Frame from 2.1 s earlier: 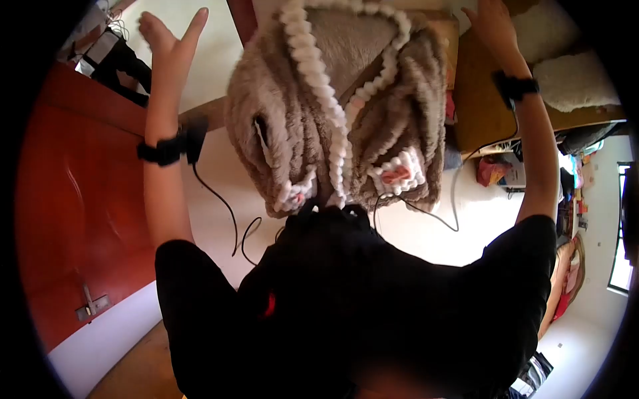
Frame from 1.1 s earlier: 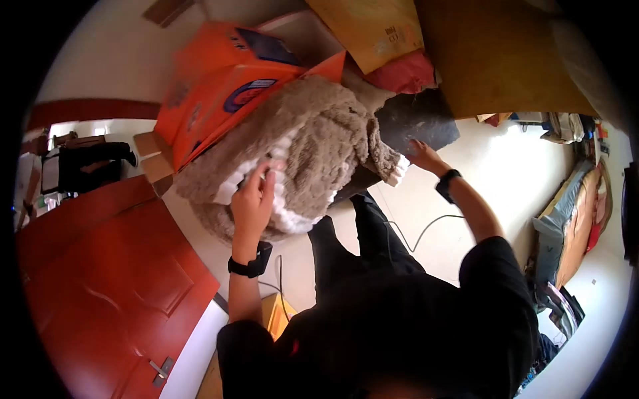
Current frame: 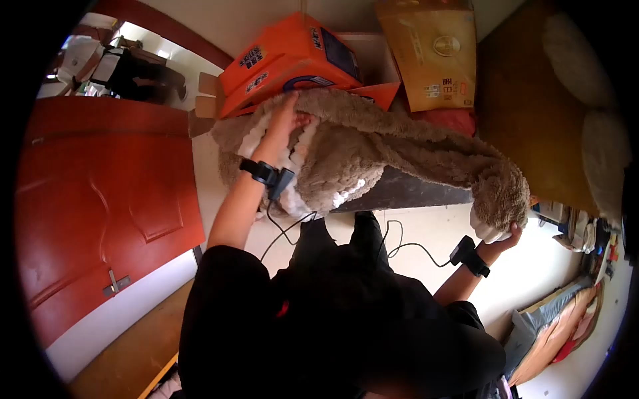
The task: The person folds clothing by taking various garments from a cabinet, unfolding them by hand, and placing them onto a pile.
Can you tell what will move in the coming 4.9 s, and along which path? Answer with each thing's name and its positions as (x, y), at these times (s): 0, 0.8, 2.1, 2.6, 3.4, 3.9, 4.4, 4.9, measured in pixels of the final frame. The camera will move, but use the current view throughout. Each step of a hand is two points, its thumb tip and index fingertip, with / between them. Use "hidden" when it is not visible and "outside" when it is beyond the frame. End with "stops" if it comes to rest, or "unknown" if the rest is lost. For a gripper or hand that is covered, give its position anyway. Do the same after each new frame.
brown fluffy jacket with white trim: (339, 150) (223, 176) (238, 159) (261, 159) (281, 166) (286, 172) (276, 189) (283, 181)
left hand: (292, 91)/(298, 99) (192, 165)/(198, 147) (215, 143)/(208, 124) (227, 136)/(229, 134) (276, 205)/(276, 180) (254, 222)/(244, 208) (251, 215)/(251, 222) (303, 209)/(303, 187)
right hand: (515, 225)/(515, 202) (254, 214)/(250, 194) (250, 175)/(261, 150) (253, 176)/(263, 149) (270, 183)/(264, 161) (350, 209)/(347, 201) (402, 202)/(401, 195) (366, 219)/(365, 210)

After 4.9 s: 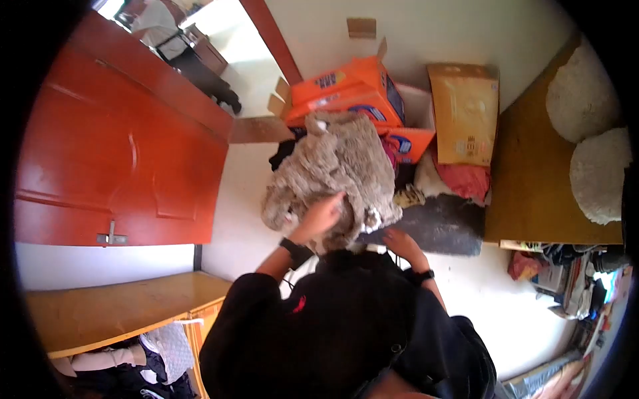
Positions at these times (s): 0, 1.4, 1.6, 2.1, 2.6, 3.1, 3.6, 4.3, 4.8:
brown fluffy jacket with white trim: (332, 178) (321, 158) (320, 155) (319, 167) (278, 110) (303, 171) (311, 171) (304, 170) (295, 151)
left hand: (337, 212)/(342, 194) (312, 169)/(309, 146) (307, 165)/(313, 147) (307, 179)/(315, 165) (244, 117)/(242, 104) (267, 186)/(271, 175) (284, 157)/(271, 139) (268, 161)/(265, 158) (301, 159)/(302, 149)
right hand: (384, 241)/(385, 234) (355, 172)/(375, 138) (360, 170)/(378, 148) (350, 191)/(354, 175) (351, 98)/(355, 64) (365, 181)/(353, 173) (355, 172)/(377, 152) (363, 159)/(368, 154) (310, 153)/(309, 141)

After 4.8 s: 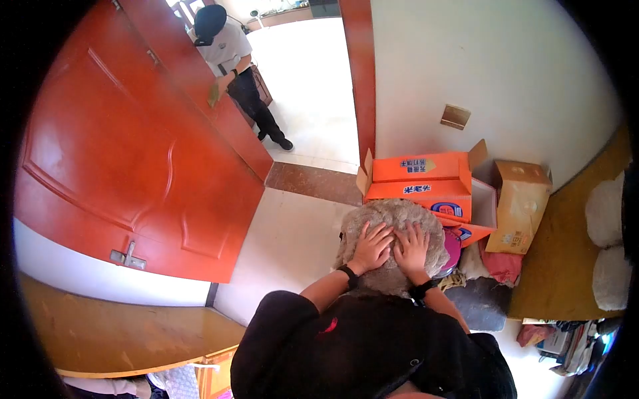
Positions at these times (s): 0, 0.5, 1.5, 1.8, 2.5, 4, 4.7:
left hand: (388, 248)/(390, 238) (391, 245)/(393, 234) (371, 266)/(379, 251) (319, 307)/(312, 305) outside outside outside
right hand: (397, 244)/(398, 231) (399, 244)/(397, 235) (401, 246)/(399, 237) (403, 252)/(400, 239) (324, 396)/(324, 393) outside outside

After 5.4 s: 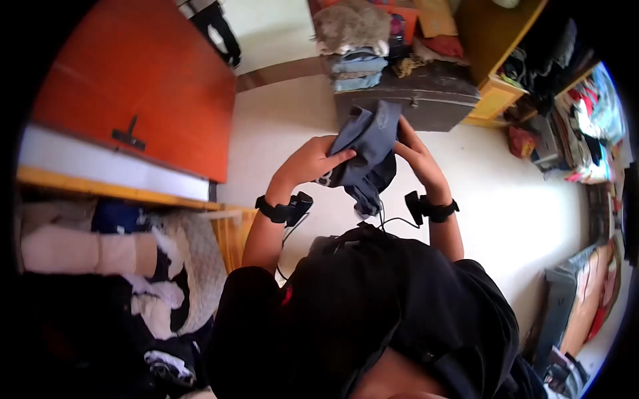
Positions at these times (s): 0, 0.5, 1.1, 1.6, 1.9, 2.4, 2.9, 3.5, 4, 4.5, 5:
dark gray garment with white ring logo: (365, 155) (381, 81) (399, 14) outside outside outside outside outside outside outside outside
left hand: (355, 155)/(348, 151) (367, 78)/(364, 83) (377, 20)/(382, 22) (410, 8)/outside outside outside outside outside outside outside outside
right hand: (393, 144)/(394, 112) (413, 63)/(407, 63) (417, 2)/outside outside outside outside outside outside outside outside outside

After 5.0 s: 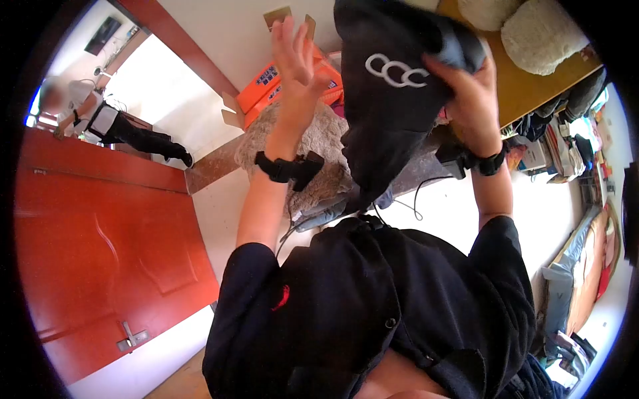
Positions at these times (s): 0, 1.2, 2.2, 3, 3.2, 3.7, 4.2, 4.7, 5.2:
dark gray garment with white ring logo: (394, 95) (364, 187) (398, 142) (430, 130) (421, 150) hidden hidden hidden hidden
left hand: (341, 78)/(304, 29) (346, 163)/(365, 161) (317, 309)/(314, 305) (344, 256)/(343, 253) (328, 305)/(327, 305) (392, 338)/(390, 336) unknown
right hand: (427, 61)/(432, 32) (378, 211)/(366, 208) (410, 155)/(410, 157) (439, 144)/(437, 147) (416, 165)/(418, 166) (369, 222)/(368, 219) (364, 304)/(363, 303) (344, 320)/(346, 316) outside

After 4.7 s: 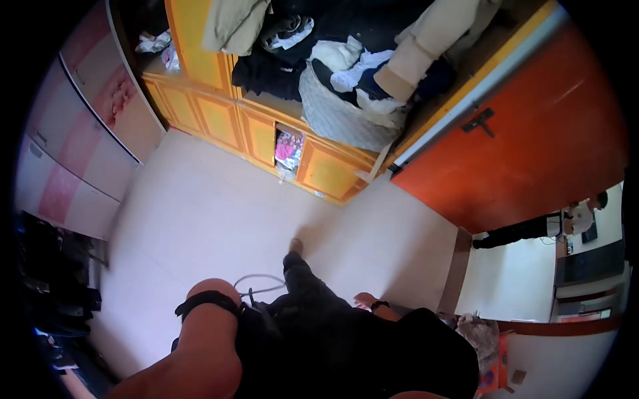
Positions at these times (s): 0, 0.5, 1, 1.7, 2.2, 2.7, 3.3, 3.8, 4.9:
pale lavender-white garment: (357, 72) (357, 72) (367, 70) (348, 60) (354, 96) (395, 142) (387, 311) (413, 352) (454, 383)
right hand: (352, 297)/(352, 300) (355, 169)/(354, 168) (363, 60)/(365, 55) (337, 45)/(330, 49) (367, 91)/(372, 91) (366, 148)/(378, 159) (400, 351)/(407, 346) (415, 393)/(411, 392) (446, 396)/(446, 394)

